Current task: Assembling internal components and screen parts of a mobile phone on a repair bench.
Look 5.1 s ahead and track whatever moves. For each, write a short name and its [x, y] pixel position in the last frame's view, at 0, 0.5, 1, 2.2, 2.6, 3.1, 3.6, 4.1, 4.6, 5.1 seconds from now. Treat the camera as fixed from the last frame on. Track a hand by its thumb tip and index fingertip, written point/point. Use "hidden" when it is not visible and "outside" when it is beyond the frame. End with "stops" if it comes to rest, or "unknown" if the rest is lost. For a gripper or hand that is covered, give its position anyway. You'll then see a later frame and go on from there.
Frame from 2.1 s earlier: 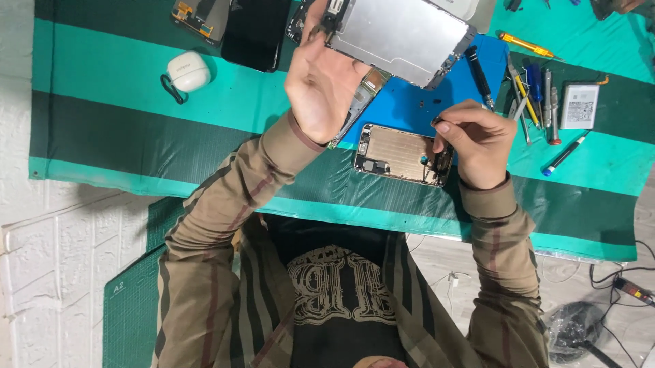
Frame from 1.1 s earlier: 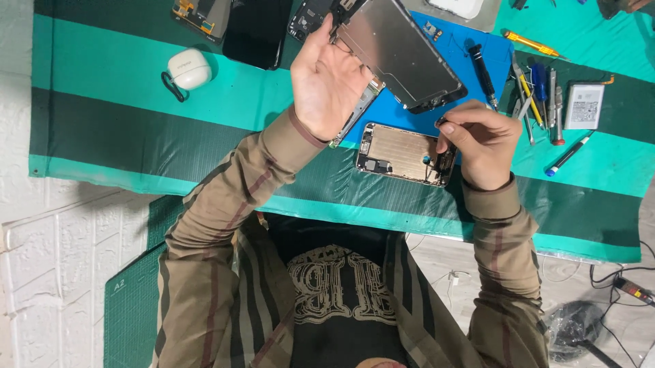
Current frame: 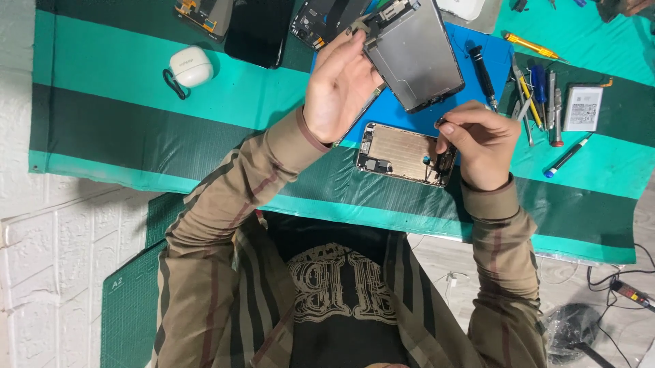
phone screen assembly with metal backplate: [411, 56] [409, 50] [414, 64] [415, 72] [415, 72] [413, 73] [412, 73] [404, 121] [407, 130] [408, 110]
left hand: [362, 38]/[389, 21] [369, 62]/[404, 23] [387, 84]/[426, 46] [398, 70]/[408, 24] [398, 66]/[415, 29] [406, 70]/[416, 40] [409, 67]/[416, 42] [417, 87]/[409, 55] [420, 95]/[414, 67] [419, 87]/[412, 61]
right hand: [442, 125]/[446, 118] [442, 125]/[446, 119] [441, 125]/[445, 119] [441, 125]/[446, 119] [440, 125]/[444, 119] [440, 125]/[444, 119] [440, 123]/[443, 118] [441, 124]/[444, 116] [443, 125]/[444, 120] [495, 123]/[493, 120]

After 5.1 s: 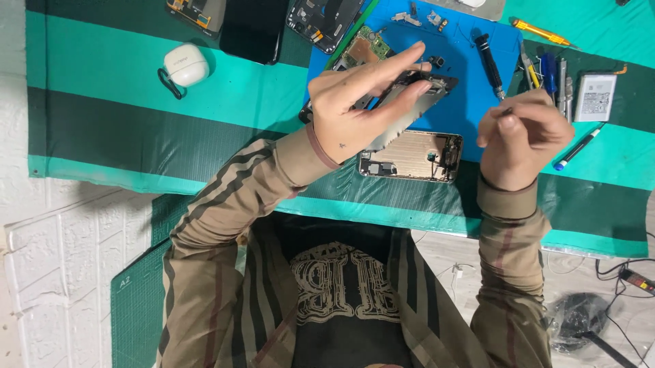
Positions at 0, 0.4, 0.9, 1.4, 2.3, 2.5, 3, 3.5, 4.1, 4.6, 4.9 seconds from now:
phone screen assembly with metal backplate: [409, 107] [412, 105] [415, 110] [408, 111] [416, 128] [418, 129] [418, 134] [420, 135] [421, 129] [421, 127] [426, 122]
tiny black phone component: hidden hidden [457, 81] [429, 85] hidden hidden [425, 125] [427, 129] hidden hidden hidden
left hand: [421, 82]/[413, 56] [420, 83]/[420, 58] [433, 116]/[424, 104] [424, 108]/[417, 76] [412, 104]/[419, 76] [413, 107]/[419, 79] [409, 110]/[413, 81] [415, 113]/[415, 79] [421, 117]/[418, 81] [424, 114]/[420, 74] [417, 108]/[416, 78]
right hand: [501, 117]/[499, 114] [434, 128]/[437, 127] [462, 82]/[465, 77] [430, 92]/[434, 88] [431, 108]/[435, 107] [431, 120]/[433, 114] [427, 136]/[433, 126] [427, 143]/[438, 132] [429, 123]/[441, 114] [430, 120]/[433, 112] [428, 111]/[442, 98]

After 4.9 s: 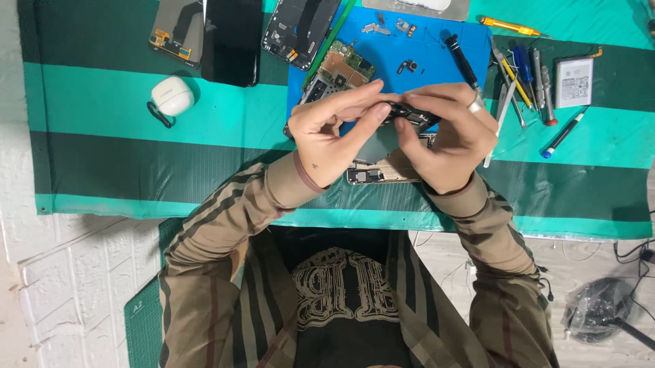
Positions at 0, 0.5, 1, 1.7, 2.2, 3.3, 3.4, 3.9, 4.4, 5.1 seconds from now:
phone screen assembly with metal backplate: [397, 125] [392, 131] [399, 141] [399, 143] [397, 139] [400, 136] [400, 136] [402, 131] [416, 108] [397, 129]
left hand: [386, 113]/[380, 85] [378, 117]/[385, 111] [383, 141]/[394, 139] [389, 141]/[389, 145] [390, 130]/[391, 135] [396, 129]/[394, 133] [395, 131]/[393, 134] [396, 142]/[393, 141] [393, 153]/[391, 148] [378, 136]/[384, 137]
right hand: [398, 114]/[410, 100] [397, 127]/[404, 122] [408, 144]/[409, 148] [407, 145]/[410, 147] [405, 131]/[412, 124] [402, 138]/[418, 134] [401, 141]/[417, 137] [400, 157]/[406, 160] [402, 162]/[403, 168] [410, 147]/[419, 152]

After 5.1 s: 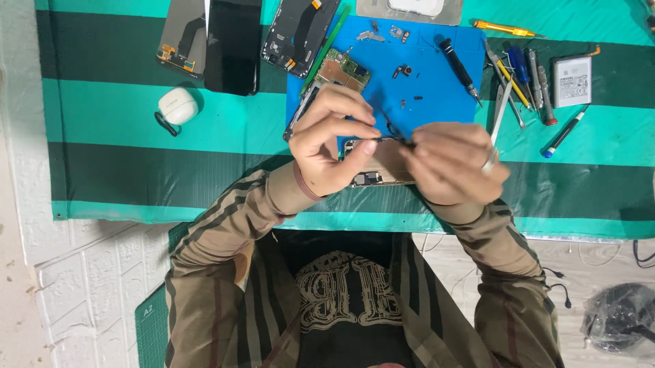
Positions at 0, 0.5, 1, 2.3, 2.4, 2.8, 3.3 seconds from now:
phone screen assembly with metal backplate: [392, 131] [399, 181] [394, 185] [392, 171] [391, 164] [384, 133] [393, 121]
tiny black phone component: [379, 139] [380, 158] [377, 160] [383, 146] [381, 140] [374, 116] hidden
left hand: [371, 137]/[377, 138] [375, 152]/[381, 155] [372, 158]/[375, 158] [377, 155]/[384, 155] [374, 143]/[382, 143] [375, 121]/[369, 123] [383, 121]/[383, 105]
right hand: [405, 148]/[414, 152] [433, 140]/[449, 129] [424, 150]/[446, 144] [418, 142]/[437, 131] [415, 137]/[435, 131] [420, 117]/[444, 114] [398, 127]/[413, 108]

